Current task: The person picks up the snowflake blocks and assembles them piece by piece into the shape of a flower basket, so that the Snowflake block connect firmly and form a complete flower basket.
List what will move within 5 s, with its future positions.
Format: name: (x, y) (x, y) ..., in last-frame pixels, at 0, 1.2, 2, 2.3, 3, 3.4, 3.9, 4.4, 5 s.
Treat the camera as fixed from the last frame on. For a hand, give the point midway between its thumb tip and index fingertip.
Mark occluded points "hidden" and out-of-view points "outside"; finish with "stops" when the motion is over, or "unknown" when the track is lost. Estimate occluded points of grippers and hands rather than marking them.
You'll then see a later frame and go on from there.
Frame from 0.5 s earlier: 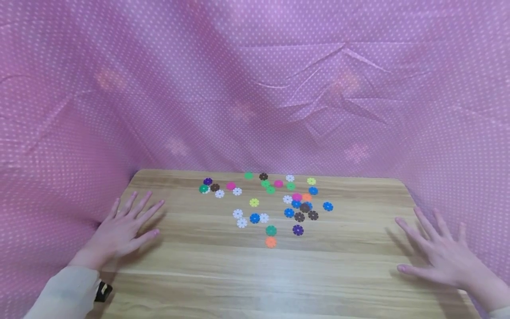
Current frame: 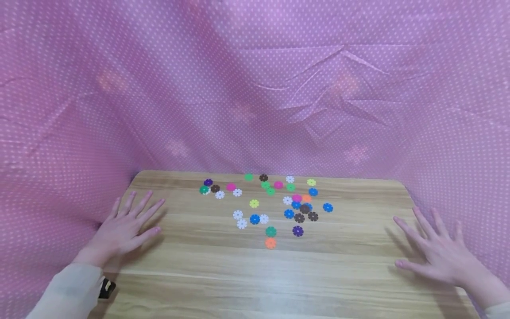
blue snowflake block: (255, 220) (255, 220) (255, 216) (256, 215) (258, 215) (258, 214) (258, 214) (260, 207) (270, 210)
brown snowflake block: (300, 218) (300, 218) (300, 218) (300, 217) (301, 216) (301, 216) (302, 217) (295, 210) (284, 212)
left hand: (158, 214) (242, 207) (252, 216) (253, 216) (253, 213) (253, 213) (254, 214) (255, 208) (267, 211)
right hand: (393, 239) (301, 209) (285, 213) (286, 214) (290, 213) (295, 215) (297, 217) (294, 207) (283, 210)

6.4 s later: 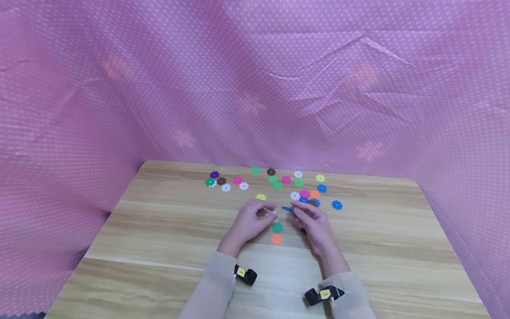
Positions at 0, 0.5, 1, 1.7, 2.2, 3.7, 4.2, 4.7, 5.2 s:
white snowflake block: (271, 214) (271, 214) (270, 214) (277, 209) (281, 212) (282, 211) (286, 205) stops
white snowflake block: (247, 210) (247, 210) (247, 210) (247, 210) (247, 210) (247, 210) (247, 210) (254, 210) (262, 202)
left hand: (273, 211) (267, 212) (268, 213) (271, 206) (276, 209) (276, 208) (249, 200) (250, 208) (258, 201)

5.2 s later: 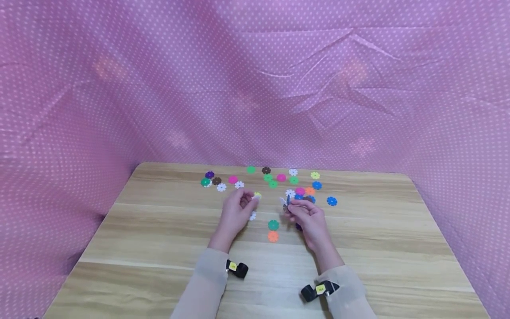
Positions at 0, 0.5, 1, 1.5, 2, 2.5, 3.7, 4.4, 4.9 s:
white snowflake block: (256, 198) (277, 206) (278, 207) (280, 209) (277, 207) (282, 203) stops
white snowflake block: (253, 216) (253, 216) (253, 216) (253, 216) (253, 216) (253, 216) (273, 204) (275, 206) (278, 208)
left hand: (254, 199) (271, 206) (272, 207) (274, 209) (271, 206) (245, 211) (264, 203) (268, 205) (272, 208)

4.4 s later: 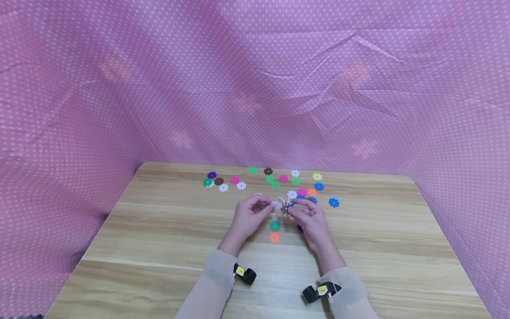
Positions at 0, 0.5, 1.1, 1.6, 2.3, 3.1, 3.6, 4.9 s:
blue snowflake block: (292, 204) (294, 206) (292, 207) (292, 211) (300, 210) (297, 210) (295, 211) (297, 215)
white snowflake block: (288, 200) (290, 204) (289, 202) (289, 207) (300, 205) (296, 207) stops
white snowflake block: (282, 201) (284, 204) (282, 202) (283, 205) (297, 202) (292, 203) (289, 204) (289, 208)
white snowflake block: (277, 206) (279, 208) (276, 206) (277, 208) (292, 201) (286, 204) (283, 204) (283, 208)
green snowflake block: (275, 226) (275, 226) (275, 226) (275, 226) (274, 223) (272, 203) (279, 209) (282, 212)
left hand: (270, 205) (273, 209) (270, 206) (271, 209) (272, 222) (267, 202) (274, 208) (276, 211)

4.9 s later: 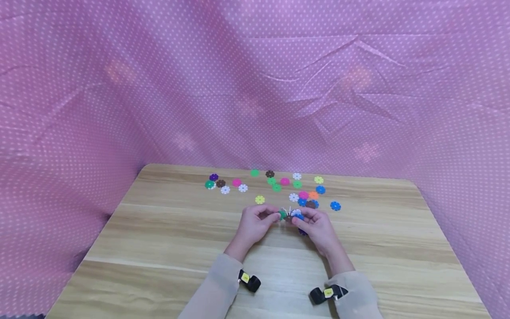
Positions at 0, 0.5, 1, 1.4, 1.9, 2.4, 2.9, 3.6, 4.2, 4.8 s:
orange snowflake block: (272, 227) (272, 227) (272, 227) (272, 227) (272, 227) (267, 219) (266, 211) (276, 203) (277, 203) (280, 206)
left hand: (277, 213) (278, 213) (277, 211) (273, 211) (264, 212) (265, 220) (263, 210) (269, 208) (270, 208) (273, 210)

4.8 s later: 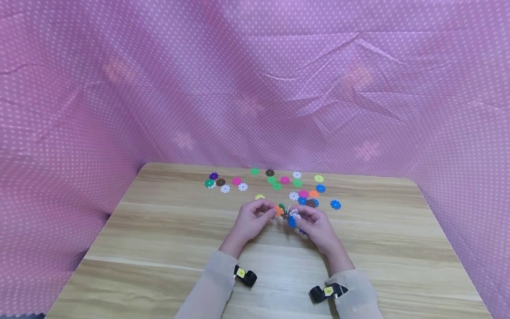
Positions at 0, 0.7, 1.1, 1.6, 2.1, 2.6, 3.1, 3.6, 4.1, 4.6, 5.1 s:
green snowflake block: (282, 207) (280, 206) (282, 208) (288, 204) (290, 204) (294, 205) (294, 205) (294, 205) (294, 205) stops
orange snowflake block: (279, 211) (276, 209) (276, 210) (281, 204) (283, 204) (287, 205) (287, 205) (289, 204) (287, 205) (286, 214) (286, 207)
white snowflake block: (226, 188) (226, 188) (226, 188) (227, 191) (229, 195) (239, 198) (279, 208) (283, 208) (285, 210) stops
left hand: (273, 210) (270, 206) (271, 206) (237, 192) (228, 192) (241, 199) (273, 203) (275, 204) (277, 208) (285, 212) (279, 206)

